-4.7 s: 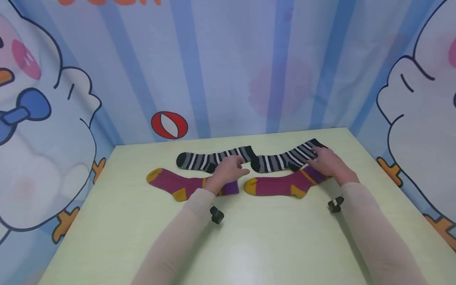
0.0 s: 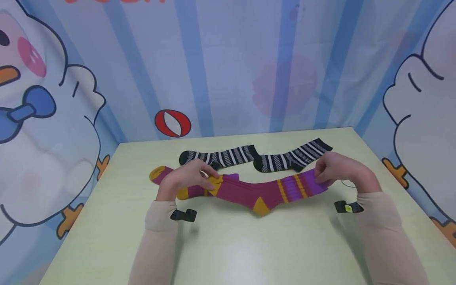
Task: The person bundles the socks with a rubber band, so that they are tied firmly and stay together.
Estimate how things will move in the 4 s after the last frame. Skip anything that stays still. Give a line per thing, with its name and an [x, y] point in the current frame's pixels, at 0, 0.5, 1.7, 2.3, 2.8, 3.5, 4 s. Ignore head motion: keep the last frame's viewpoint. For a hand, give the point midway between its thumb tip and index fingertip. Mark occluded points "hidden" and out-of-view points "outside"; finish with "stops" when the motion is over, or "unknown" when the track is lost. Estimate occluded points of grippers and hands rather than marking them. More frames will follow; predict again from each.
magenta sock with yellow heel and purple cuff: [265, 194] [257, 202] [252, 210] stops
left hand: [218, 180] [208, 187] [203, 199] [204, 200] [203, 200] [203, 196] [194, 174]
right hand: [308, 177] [301, 183] [292, 191] [293, 191] [295, 192] [289, 187] [278, 180]

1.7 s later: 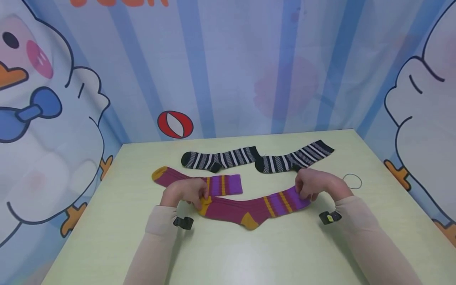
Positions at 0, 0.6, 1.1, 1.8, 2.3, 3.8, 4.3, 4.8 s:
magenta sock with yellow heel and purple cuff: [214, 185] [214, 185] [214, 185] [214, 185] [214, 185] [214, 185] [196, 186] [196, 186]
left hand: [205, 199] [206, 200] [205, 200] [204, 197] [196, 175] [164, 167] stops
right hand: [293, 192] [294, 192] [296, 193] [290, 188] [280, 180] [243, 175] [239, 176] [237, 177]

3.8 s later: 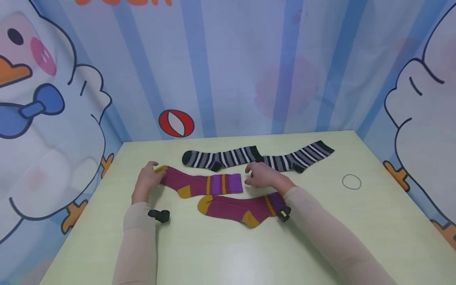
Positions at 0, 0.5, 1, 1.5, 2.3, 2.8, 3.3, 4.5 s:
right hand: [243, 175] [240, 175] [238, 176] [239, 177] [239, 178] stops

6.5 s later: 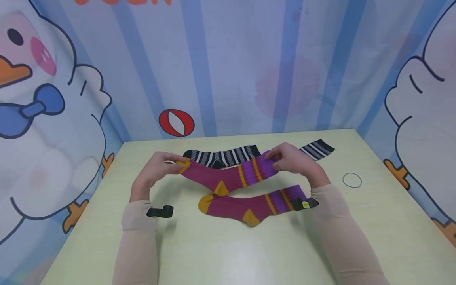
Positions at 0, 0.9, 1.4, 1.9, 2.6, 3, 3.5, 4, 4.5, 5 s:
magenta sock with yellow heel and purple cuff: [226, 178] [243, 193] [251, 200] [252, 205] stops
left hand: [188, 161] [201, 180] [209, 187] [208, 195] [206, 195] [204, 197] [203, 196] stops
right hand: [266, 161] [285, 171] [297, 179] [296, 186] [296, 184] [296, 185] [290, 184] stops

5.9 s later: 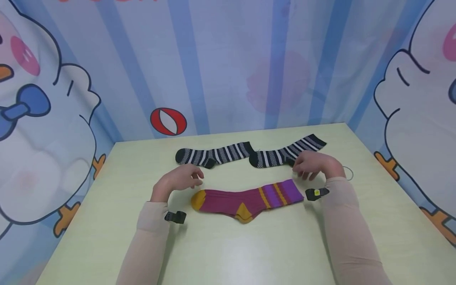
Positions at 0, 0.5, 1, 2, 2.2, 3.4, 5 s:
left hand: [204, 177] [212, 168] [231, 153] [246, 156] [248, 156] [254, 158] [253, 159]
right hand: [287, 169] [292, 155] [299, 140] [305, 142] [307, 144] [307, 146] unknown

